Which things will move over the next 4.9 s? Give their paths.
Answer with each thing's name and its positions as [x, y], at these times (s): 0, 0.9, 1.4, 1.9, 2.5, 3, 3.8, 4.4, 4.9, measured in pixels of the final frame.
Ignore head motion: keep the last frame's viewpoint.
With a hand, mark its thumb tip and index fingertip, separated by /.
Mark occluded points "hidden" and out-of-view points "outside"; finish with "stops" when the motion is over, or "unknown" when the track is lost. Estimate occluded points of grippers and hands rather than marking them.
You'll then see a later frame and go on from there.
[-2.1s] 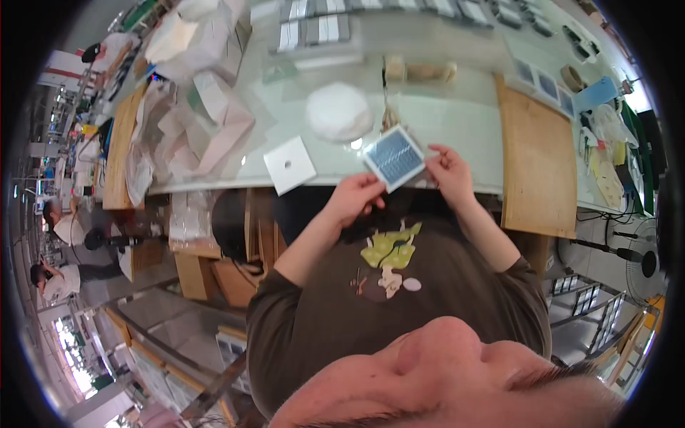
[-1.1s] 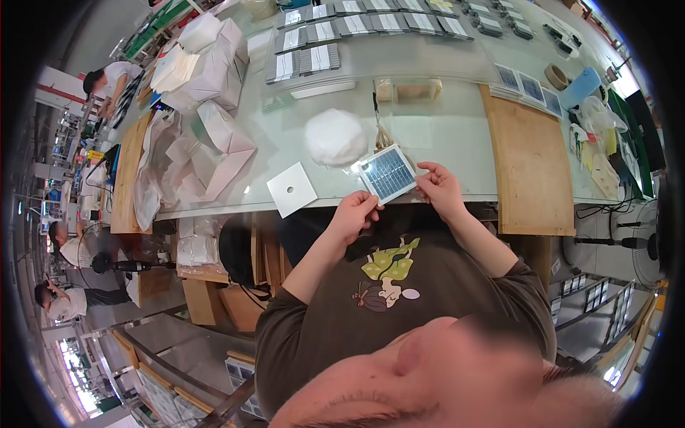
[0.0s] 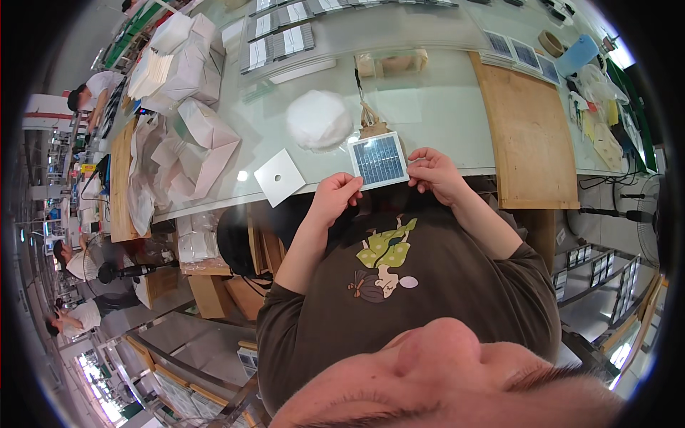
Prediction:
white-bordered blue solar panel: [379, 160] [381, 169] [381, 169] [380, 168] [382, 169] [382, 153] [552, 73] stops
right hand: [410, 170]/[410, 159] [408, 185]/[406, 175] [407, 185]/[407, 174] [407, 185]/[407, 175] [410, 176]/[408, 178] [403, 156]/[409, 159] [569, 84]/[564, 86] [520, 121]/[527, 110] [503, 138]/[505, 130]

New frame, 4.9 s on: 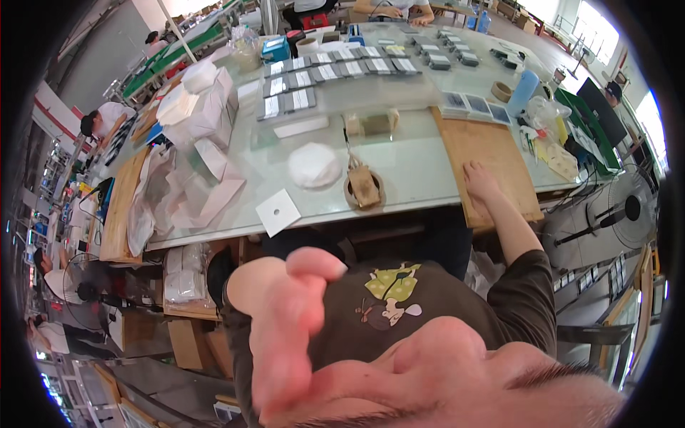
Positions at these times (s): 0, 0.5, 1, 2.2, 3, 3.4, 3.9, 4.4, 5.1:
gray solar cell string with white strip: [300, 100] [300, 100] [300, 100] [300, 100] [300, 100] [300, 100] [303, 107] [315, 124] [423, 159]
left hand: [266, 422]/[255, 399] [337, 423]/[408, 395] [478, 348]/[548, 307] [438, 386]/[498, 357] [302, 272]/[286, 253] [311, 262]/[309, 259] [293, 142]/[295, 142] [305, 129]/[306, 130] [415, 162]/[415, 160]
right hand: [464, 175]/[465, 169] [462, 172]/[460, 163] [471, 276]/[472, 271] [487, 270]/[487, 270] [531, 201]/[535, 196] [337, 111]/[332, 104] [301, 98]/[300, 98] [315, 110]/[311, 110] [438, 107]/[435, 102]

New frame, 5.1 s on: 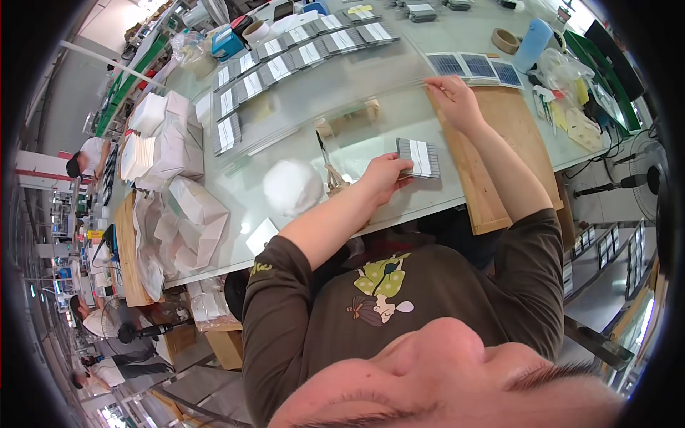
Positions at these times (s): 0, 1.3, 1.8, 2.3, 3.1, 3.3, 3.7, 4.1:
gray solar cell string with white strip: [227, 134] [224, 142] [235, 166] [386, 167] [414, 162] [419, 162] [418, 168] [418, 168]
left hand: [410, 163]/[411, 157] [217, 163]/[228, 158] [237, 170]/[239, 166] [377, 169]/[378, 164] [396, 209]/[393, 194] [363, 241]/[366, 225] [326, 247]/[325, 234] [312, 238]/[306, 227]
right hand: [431, 88]/[427, 81] [235, 142]/[241, 128] [248, 158]/[244, 142] [455, 127]/[459, 113] [405, 167]/[406, 144] [406, 172]/[406, 148] [378, 149]/[379, 123] [369, 120]/[370, 104]

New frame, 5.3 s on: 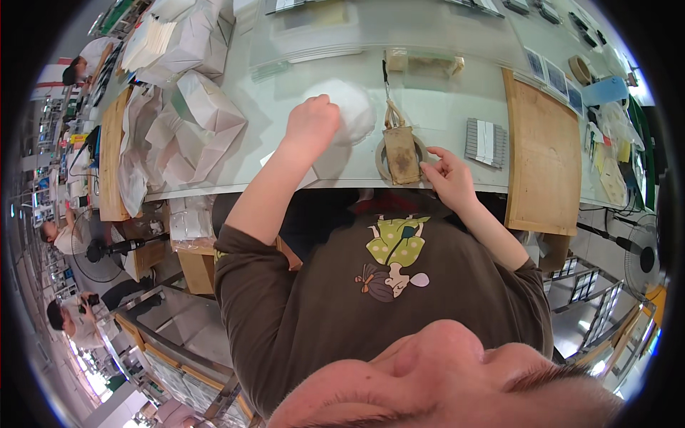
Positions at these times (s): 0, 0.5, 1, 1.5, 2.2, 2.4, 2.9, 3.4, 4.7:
gray solar cell string with white strip: [485, 142] [485, 142] [485, 142] [485, 142] [485, 142] [484, 142] [486, 142] [402, 154] [400, 152]
translucent film sheet: [326, 107] [306, 87] [397, 142] [399, 154] [400, 154] [400, 154] [400, 154] hidden hidden
left hand: [331, 117]/[327, 116] [301, 106]/[307, 103] [375, 154]/[382, 155] [391, 156]/[372, 161] [388, 168]/[372, 160] [382, 186]/[382, 174] [375, 180]/[378, 171] [377, 182]/[377, 175] [377, 183]/[382, 177]
right hand: [424, 167]/[429, 152] [427, 154]/[431, 139] [402, 146]/[399, 130] [415, 160]/[425, 133] [461, 141]/[471, 114] [484, 141]/[489, 116] [487, 133]/[490, 121] [406, 143]/[402, 134] [428, 134]/[421, 128]

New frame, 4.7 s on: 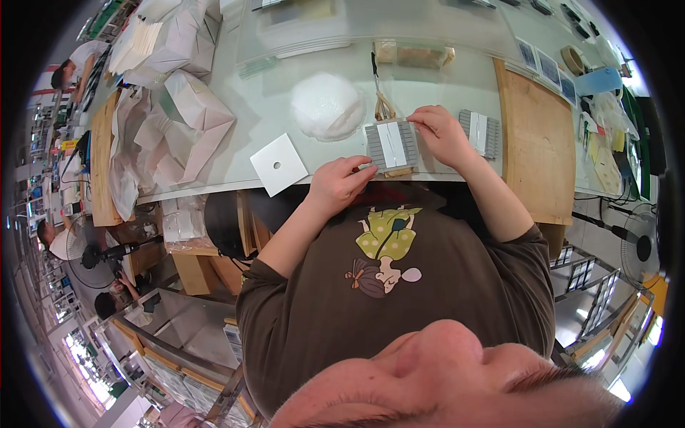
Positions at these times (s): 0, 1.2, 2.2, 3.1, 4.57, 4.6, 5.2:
white square backing sheet with hole: [278, 165] [278, 165] [291, 138] [390, 144] hidden hidden hidden
left hand: [368, 176]/[374, 170] [368, 181]/[372, 171] [295, 165]/[292, 159] [376, 154]/[363, 164] [369, 129]/[358, 127] [363, 131]/[353, 130] [365, 161]/[368, 167]
right hand: [419, 126]/[412, 119] [422, 123]/[415, 116] [418, 141]/[411, 132] [408, 151]/[413, 129] [424, 159]/[425, 144] [426, 158]/[427, 143] [421, 154]/[423, 143]

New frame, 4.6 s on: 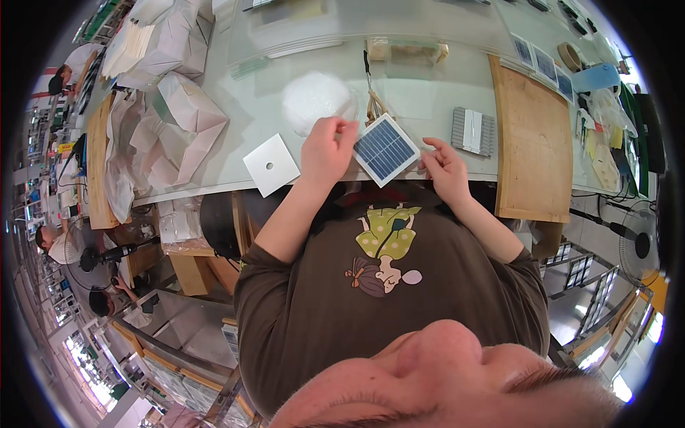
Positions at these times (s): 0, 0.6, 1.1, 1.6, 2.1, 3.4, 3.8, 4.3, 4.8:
gray solar cell string with white strip: [385, 150] [381, 151] [383, 148] [513, 112] [562, 84] [561, 84] [563, 84] [570, 81] [569, 81]
left hand: [356, 130]/[346, 129] [359, 161]/[361, 166] [358, 159]/[350, 164] [348, 142]/[341, 145] [342, 139]/[336, 139] [336, 154]/[330, 154] [337, 155]/[331, 155] [341, 158]/[336, 157] [337, 154]/[332, 149]
right hand: [420, 157]/[421, 142] [415, 153]/[417, 142] [412, 155]/[416, 152] [531, 129]/[527, 123] [576, 98]/[576, 103] [575, 102]/[577, 103] [563, 97]/[569, 88] [576, 84]/[580, 79] [423, 70]/[431, 50]

